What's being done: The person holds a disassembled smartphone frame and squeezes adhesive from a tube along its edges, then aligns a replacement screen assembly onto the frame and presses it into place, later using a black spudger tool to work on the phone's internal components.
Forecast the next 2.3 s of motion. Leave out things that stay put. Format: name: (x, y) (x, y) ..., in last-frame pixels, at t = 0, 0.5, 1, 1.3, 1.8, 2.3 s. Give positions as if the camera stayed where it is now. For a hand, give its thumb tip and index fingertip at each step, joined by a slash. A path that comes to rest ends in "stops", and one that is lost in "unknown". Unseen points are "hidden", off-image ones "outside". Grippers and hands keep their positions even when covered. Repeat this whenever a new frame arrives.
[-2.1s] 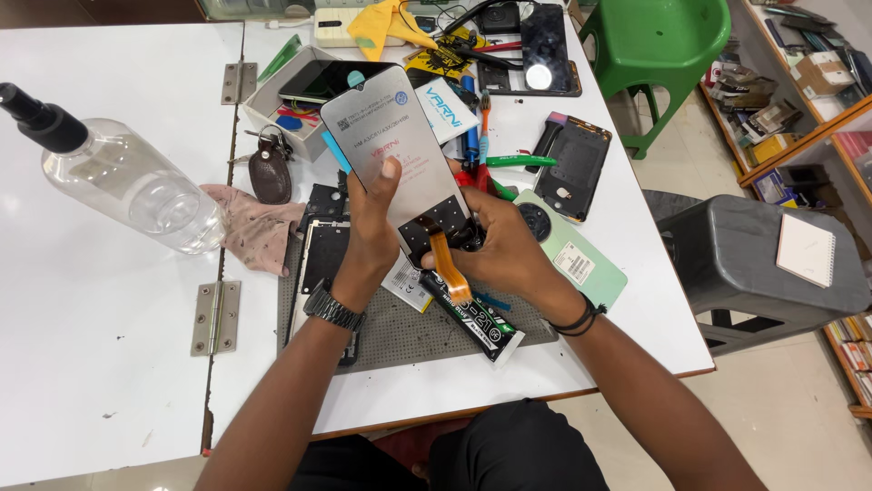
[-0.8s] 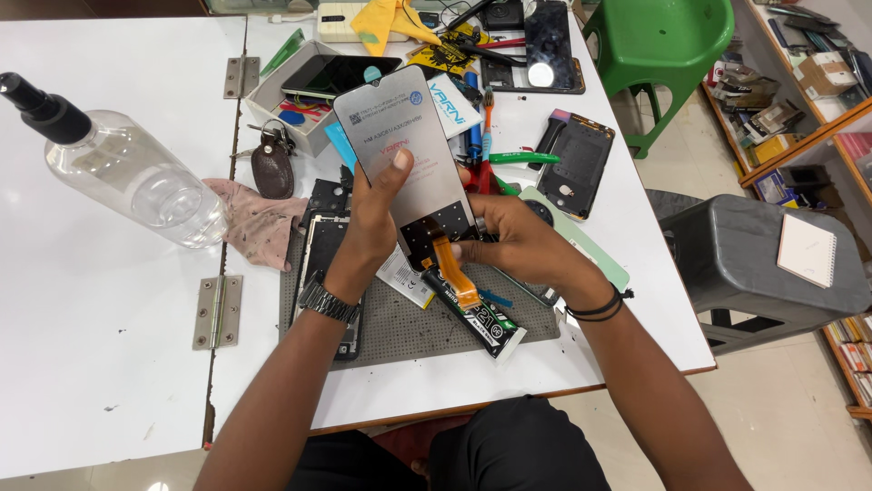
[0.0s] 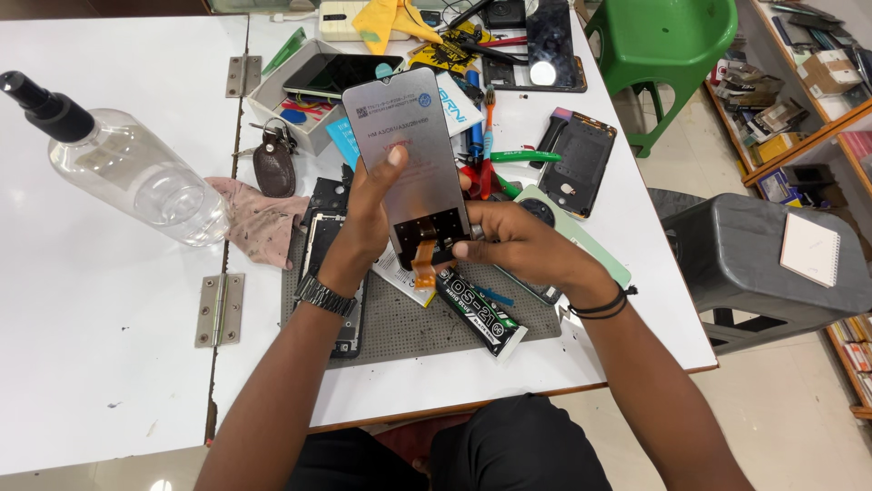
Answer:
replacement phone screen with orange flex cable: (409, 170) (388, 151) (391, 156) (411, 156) (417, 158) (427, 146)
left hand: (396, 147)/(423, 126) (370, 125)/(407, 110) (395, 141)/(419, 133) (448, 176)/(449, 148) (457, 185)/(453, 154) (446, 180)/(407, 112)
right hand: (443, 247)/(416, 229) (432, 213)/(436, 157) (404, 248)/(442, 154) (407, 244)/(444, 136) (411, 237)/(440, 151) (418, 227)/(466, 140)

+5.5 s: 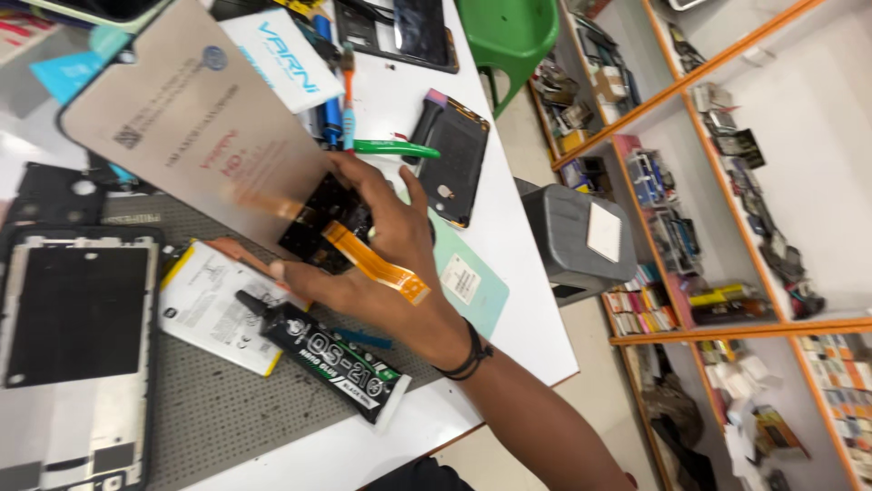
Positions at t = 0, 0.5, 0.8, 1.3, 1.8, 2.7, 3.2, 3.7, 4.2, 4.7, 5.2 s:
replacement phone screen with orange flex cable: (225, 136) (216, 144) (264, 141) (284, 131) (242, 163) (223, 197) (163, 171) (165, 168) (192, 180) (229, 199) (252, 215)
right hand: (283, 280)/(334, 159) (285, 277)/(334, 155) (290, 262)/(337, 150) (298, 248)/(344, 153) (275, 282)/(319, 171) (264, 305)/(299, 199) (306, 255)/(283, 249) (373, 199)/(284, 219) (376, 198)/(302, 223) (368, 204)/(281, 216) (373, 212)/(230, 232)

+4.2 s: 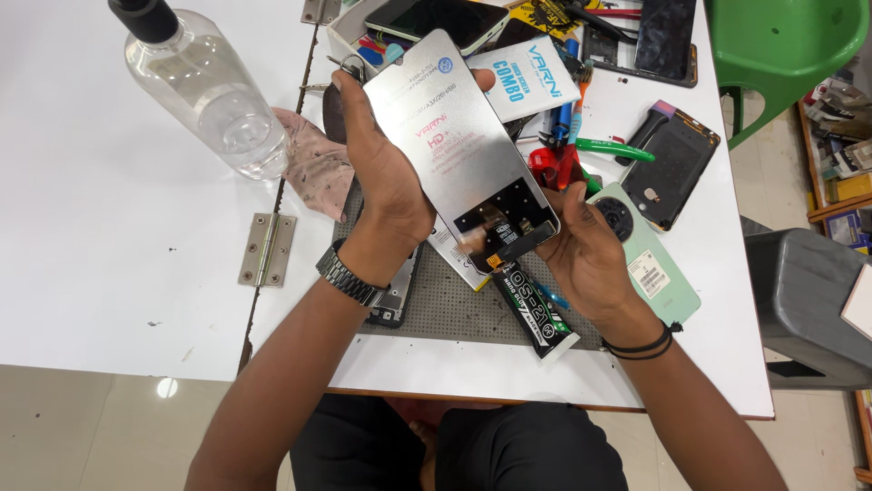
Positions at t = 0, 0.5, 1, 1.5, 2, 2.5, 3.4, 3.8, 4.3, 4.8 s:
replacement phone screen with orange flex cable: (458, 150) (476, 166) (490, 177) (681, 116) (736, 100) (725, 100) (520, 50) (495, 103) (495, 115) (507, 112)
disassembled black smartphone frame: (390, 259) (390, 259) (390, 259) (390, 259) (394, 249) (413, 206) (324, 169) (316, 174) (319, 174) (332, 170)
left hand: (338, 76)/(443, 53) (357, 86)/(467, 68) (382, 88)/(495, 79) (442, 132)/(378, 120) (434, 221)/(374, 159) (450, 145)/(389, 142) (253, 20)/outside (219, 3)/outside (225, 9)/outside (243, 12)/outside
right hand: (583, 184)/(515, 197) (576, 186)/(504, 187) (583, 185)/(474, 187) (701, 167)/(631, 114) (633, 147)/(719, 106) (615, 147)/(714, 102) (464, 119)/outside (495, 150)/(462, 52) (491, 153)/(451, 64) (515, 193)/(526, 154)

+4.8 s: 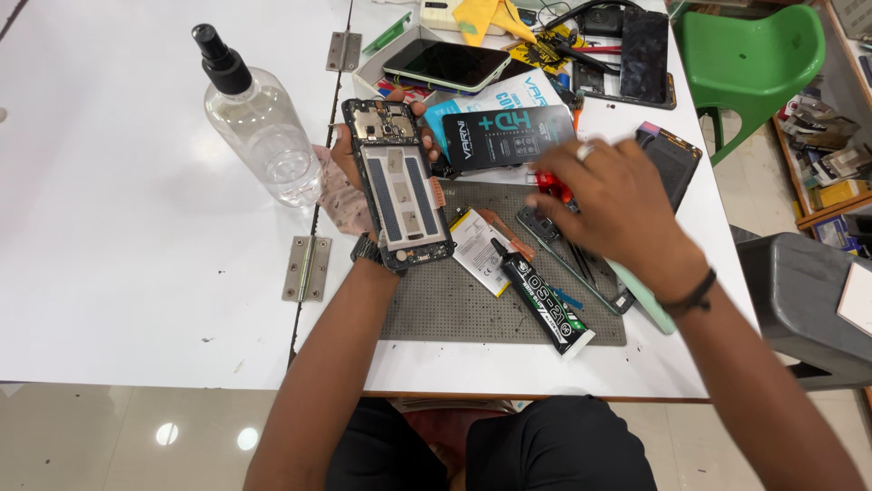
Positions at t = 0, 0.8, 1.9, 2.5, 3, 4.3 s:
disassembled black smartphone frame: (396, 183) (407, 179) (479, 173) (481, 179) (490, 186) (491, 189)
black and green adhesive tube: (546, 303) (576, 246) (543, 215) (552, 208) (563, 227) (565, 239)
small black tube cap: (496, 245) hidden (530, 170) (544, 165) (562, 170) (580, 178)
left hand: (299, 64)/(419, 1) (324, 82)/(409, 53) (422, 113)/(414, 86) (377, 107)/(457, 79) (382, 113)/(468, 104) (396, 111)/(478, 106)
right hand: (525, 206)/(533, 172) (556, 227)/(556, 203) (484, 214)/(510, 199) (497, 203)/(516, 192) (561, 187)/(536, 189) (591, 188)/(562, 190)

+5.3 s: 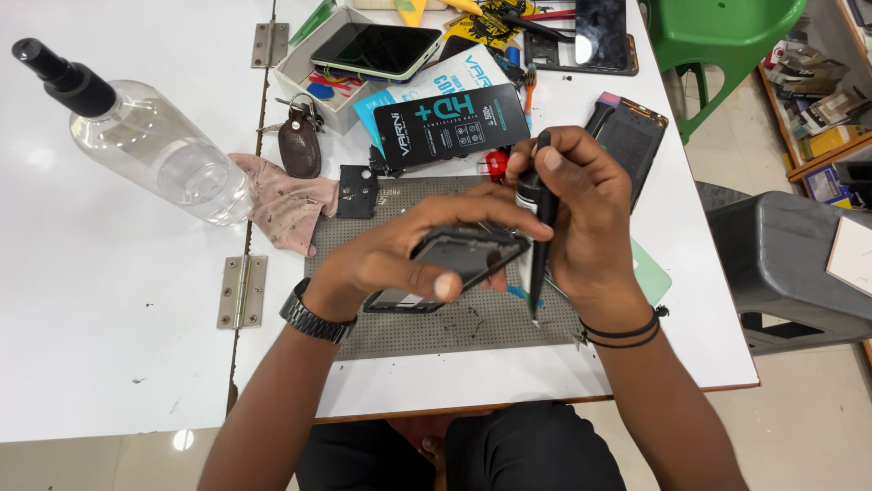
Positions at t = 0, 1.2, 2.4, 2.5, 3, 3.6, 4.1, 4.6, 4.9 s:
disassembled black smartphone frame: (447, 269) (459, 299) (446, 301) (445, 300) (448, 297) (447, 294) (449, 313) stops
black and green adhesive tube: (535, 239) (537, 283) (525, 288) (524, 287) (525, 284) (528, 279) (519, 313) stops
small black tube cap: (544, 142) (552, 166) (558, 162) (558, 160) (561, 156) (565, 147) (645, 108) (608, 134) (618, 131)
left hand: (454, 293)/(540, 229) (477, 373)/(564, 266) (467, 363)/(549, 276) (470, 365)/(546, 277) (472, 352)/(544, 273) (482, 345)/(545, 269) (473, 382)/(553, 316) (470, 382)/(541, 322) (466, 382)/(539, 327)
right hand: (550, 155)/(538, 156) (574, 153)/(552, 145) (583, 145)/(567, 138) (584, 144)/(568, 138) (589, 141)/(572, 134) (590, 134)/(576, 128) (690, 85)/(675, 75) (645, 120)/(615, 126) (647, 125)/(614, 137)

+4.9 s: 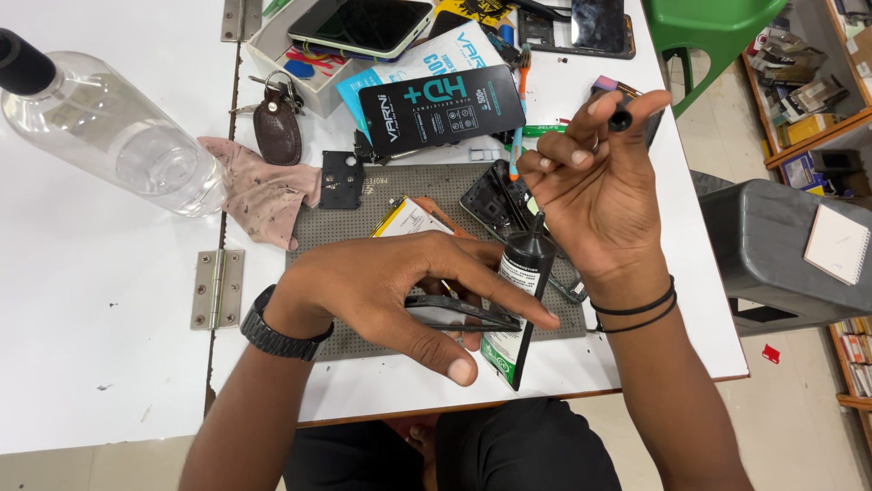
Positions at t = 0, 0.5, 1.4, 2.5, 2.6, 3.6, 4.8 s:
disassembled black smartphone frame: (443, 314) (444, 319) (348, 191) (443, 229) (444, 228) (401, 173) (407, 177)
black and green adhesive tube: (516, 308) (516, 312) (408, 96) (512, 126) (513, 121) (483, 178) (480, 188)
left hand: (463, 388)/(538, 325) (467, 394)/(541, 331) (224, 178)/(362, 52) (383, 171)/(488, 134) (381, 171)/(486, 129) (298, 108)/(389, 56) (301, 114)/(402, 63)
right hand: (651, 112)/(615, 125) (657, 106)/(619, 128) (463, 198)/(468, 174) (561, 159)/(530, 121) (584, 153)/(538, 120) (544, 211)/(486, 153) (535, 216)/(484, 163)

